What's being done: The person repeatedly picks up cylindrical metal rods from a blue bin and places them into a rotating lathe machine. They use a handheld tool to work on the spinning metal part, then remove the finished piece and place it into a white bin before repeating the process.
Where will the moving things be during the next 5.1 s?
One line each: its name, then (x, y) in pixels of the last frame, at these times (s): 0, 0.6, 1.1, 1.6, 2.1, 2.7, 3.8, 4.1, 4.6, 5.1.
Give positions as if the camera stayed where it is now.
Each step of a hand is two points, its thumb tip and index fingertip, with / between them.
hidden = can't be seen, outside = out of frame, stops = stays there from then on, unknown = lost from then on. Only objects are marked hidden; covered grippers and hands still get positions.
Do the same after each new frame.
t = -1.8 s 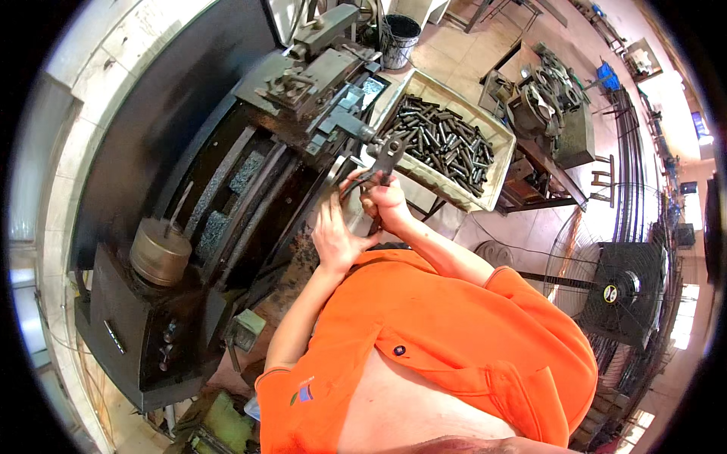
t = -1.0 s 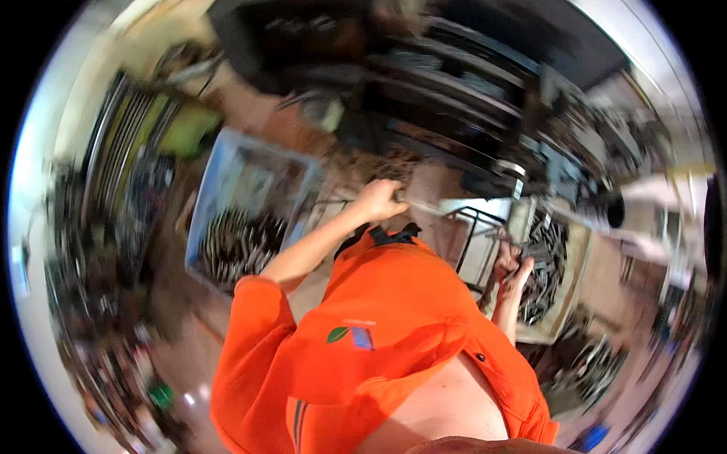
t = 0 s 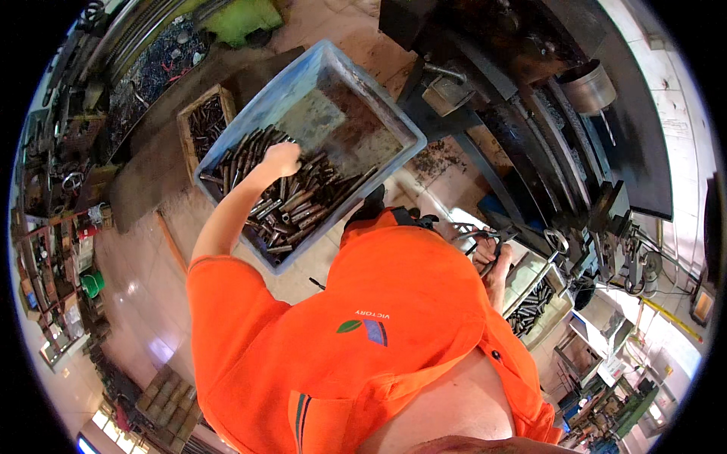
dark metal pliers: (488, 243) (486, 203) (506, 216) (526, 228) (579, 193) (599, 175) (589, 152) (587, 146) (588, 155) (592, 161)
short hollow metal rod: (292, 143) (489, 159) (511, 189) (534, 204) (593, 174) (609, 156) (598, 132) (595, 126) (597, 134) (601, 141)
left hand: (294, 165)/(290, 158) (481, 159)/(475, 156) (510, 187)/(504, 184) (517, 179)/(513, 175) (551, 229)/(555, 212) (586, 210)/(577, 203) (575, 197)/(567, 188) (571, 191)/(564, 184) (570, 196)/(565, 190) (577, 201)/(568, 196)
right hand: (502, 240)/(486, 229) (482, 229)/(471, 216) (494, 235)/(491, 230) (511, 235)/(507, 233) (569, 190)/(570, 188) (588, 172)/(585, 172) (581, 154)/(578, 154) (579, 149)/(578, 148) (580, 156)/(577, 155) (581, 161)/(580, 159)

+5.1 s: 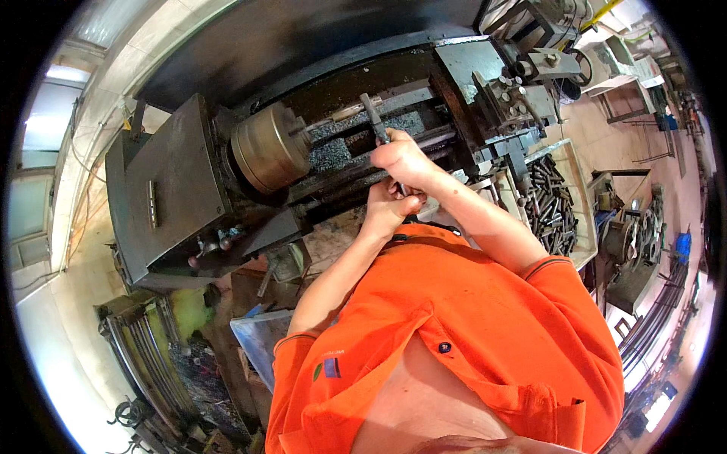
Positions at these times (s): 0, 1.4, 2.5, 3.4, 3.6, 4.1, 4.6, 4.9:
dark metal pliers: (381, 134) (369, 135) (458, 146) (534, 239) (557, 225) (467, 254) (443, 266) (434, 265)
short hollow metal rod: (356, 108) (341, 112) (465, 116) hidden hidden hidden hidden hidden
left hand: (420, 197)/(415, 192) (412, 192)/(405, 191) (448, 208)/(425, 168) (493, 271)/(486, 253) (466, 267)/(453, 248) (318, 353)/(309, 346) (332, 378)/(325, 369) (336, 373)/(332, 365)
right hand: (377, 157)/(377, 147) (366, 153)/(367, 155) (450, 172)/(437, 142) (533, 243)/(524, 238) (564, 222)/(550, 217) (475, 244)/(453, 252) (450, 259)/(430, 261) (437, 255)/(419, 263)

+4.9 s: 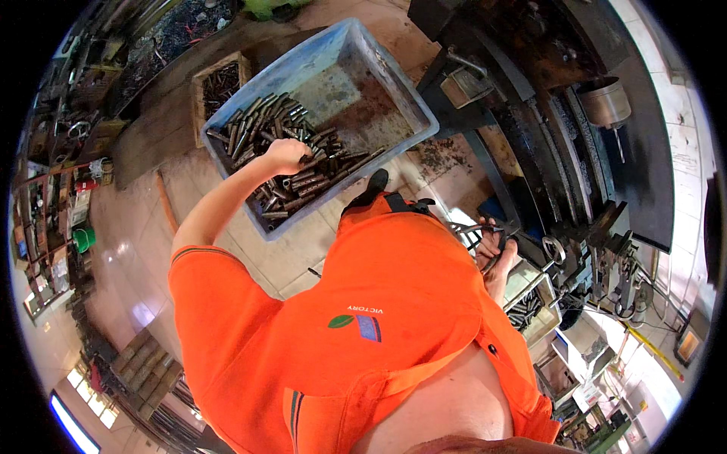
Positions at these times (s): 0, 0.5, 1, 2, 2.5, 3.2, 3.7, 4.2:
dark metal pliers: (495, 235) (508, 222) (498, 202) (562, 222) (603, 195) (598, 159) (598, 155) (599, 161)
short hollow metal rod: (304, 159) (324, 131) (510, 167) (577, 205) (616, 180) (609, 145) stops
left hand: (299, 165)/(307, 158) (315, 124)/(309, 124) (501, 165)/(492, 163) (524, 231)/(522, 219) (579, 227)/(579, 213) (582, 199)/(571, 189) stops
right hand: (507, 235)/(493, 221) (509, 223)/(500, 214) (486, 228)/(484, 218) (549, 222)/(551, 215) (594, 193)/(592, 191) (583, 158)/(583, 159) (586, 157)/(582, 155) (587, 161)/(584, 160)

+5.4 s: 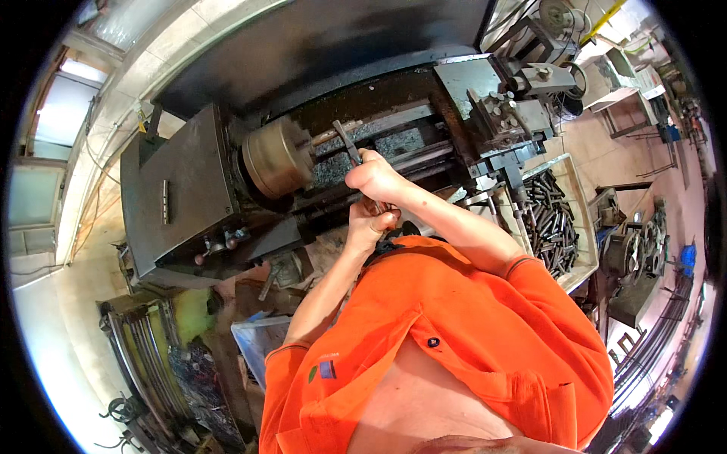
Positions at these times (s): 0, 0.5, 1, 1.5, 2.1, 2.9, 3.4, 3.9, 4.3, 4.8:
dark metal pliers: (354, 155) (353, 153) (361, 151) (368, 149) (371, 147) (497, 208) (519, 266) (523, 257) (451, 259) (435, 276)
short hollow metal rod: (335, 133) (334, 132) (340, 129) (346, 127) (351, 123) (516, 198) (538, 253) hidden hidden hidden
left hand: (396, 213)/(392, 210) (401, 209)/(392, 204) (405, 208)/(397, 201) (410, 206)/(403, 201) (411, 206)/(402, 202) (467, 250)/(457, 201) (492, 287)/(484, 263) (433, 286)/(419, 271) (339, 343)/(331, 339) (302, 354)/(301, 349)
right hand: (352, 177)/(355, 172) (356, 172)/(360, 169) (358, 168)/(360, 166) (365, 165)/(368, 166) (367, 163)/(372, 164) (482, 218)/(479, 196) (515, 263)/(507, 258) (534, 243)/(515, 245) (458, 248)/(436, 255) (442, 267)/(424, 273)

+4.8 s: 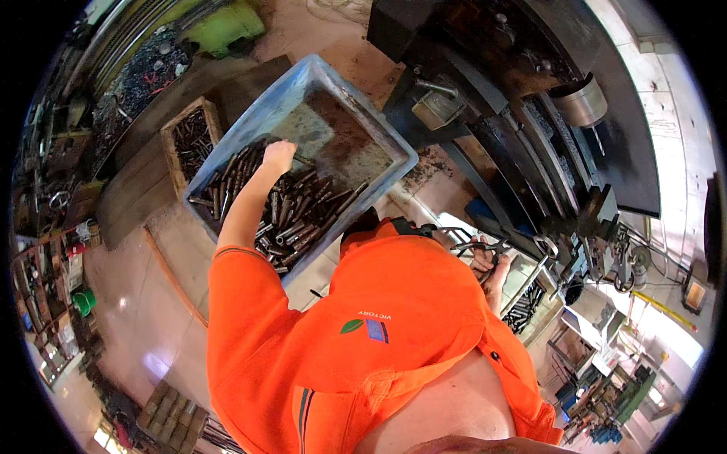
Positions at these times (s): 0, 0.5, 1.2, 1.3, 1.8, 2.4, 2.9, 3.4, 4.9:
dark metal pliers: (486, 249) (488, 252) (500, 219) (502, 221) (500, 227) (553, 221) (582, 190) (590, 180) (571, 156)
short hollow metal rod: (300, 159) (298, 154) (501, 189) (507, 195) (509, 200) (567, 200) (593, 171) (599, 160) (581, 137)
left hand: (286, 156)/(290, 153) (290, 159)/(289, 157) (491, 191)/(494, 178) (497, 198)/(501, 186) (503, 201)/(509, 190) (514, 250)/(517, 227) (563, 232)/(556, 217) (581, 220)/(571, 210) (554, 199)/(546, 190)
right hand: (500, 250)/(483, 238) (498, 253)/(485, 244) (495, 243)/(480, 226) (496, 241)/(484, 229) (484, 246)/(486, 249) (542, 222)/(543, 220) (574, 195)/(571, 191) (579, 179)/(576, 180) (562, 157)/(558, 158)

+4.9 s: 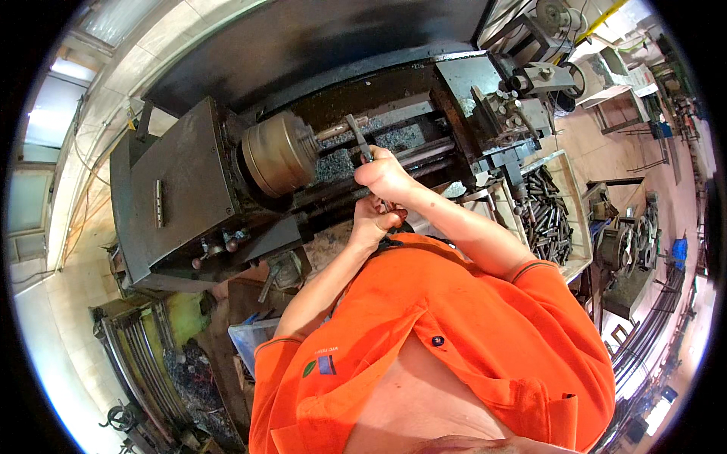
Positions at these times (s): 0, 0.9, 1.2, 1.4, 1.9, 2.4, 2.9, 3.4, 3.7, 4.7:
dark metal pliers: (366, 152) (363, 151) (375, 145) (361, 149) (361, 148) (435, 146) (492, 217) (530, 236) (522, 233) (425, 269)
short hollow metal rod: (344, 127) (342, 127) (353, 123) (339, 125) (336, 126) (427, 109) (504, 199) hidden hidden hidden
left hand: (402, 214)/(395, 206) (406, 213)/(395, 203) (413, 209)/(406, 197) (402, 208)/(396, 200) (405, 204)/(398, 201) (440, 213)/(424, 192) (458, 261)/(455, 221) (410, 274)/(399, 258) (411, 300)/(396, 284) (328, 375)/(321, 373)
right hand: (361, 172)/(366, 168) (360, 169)/(362, 162) (371, 168)/(375, 164) (358, 169)/(363, 167) (360, 165)/(367, 167) (423, 164)/(417, 152) (481, 231)/(476, 214) (529, 236)/(521, 232) (526, 216)/(506, 217) (430, 253)/(411, 266)

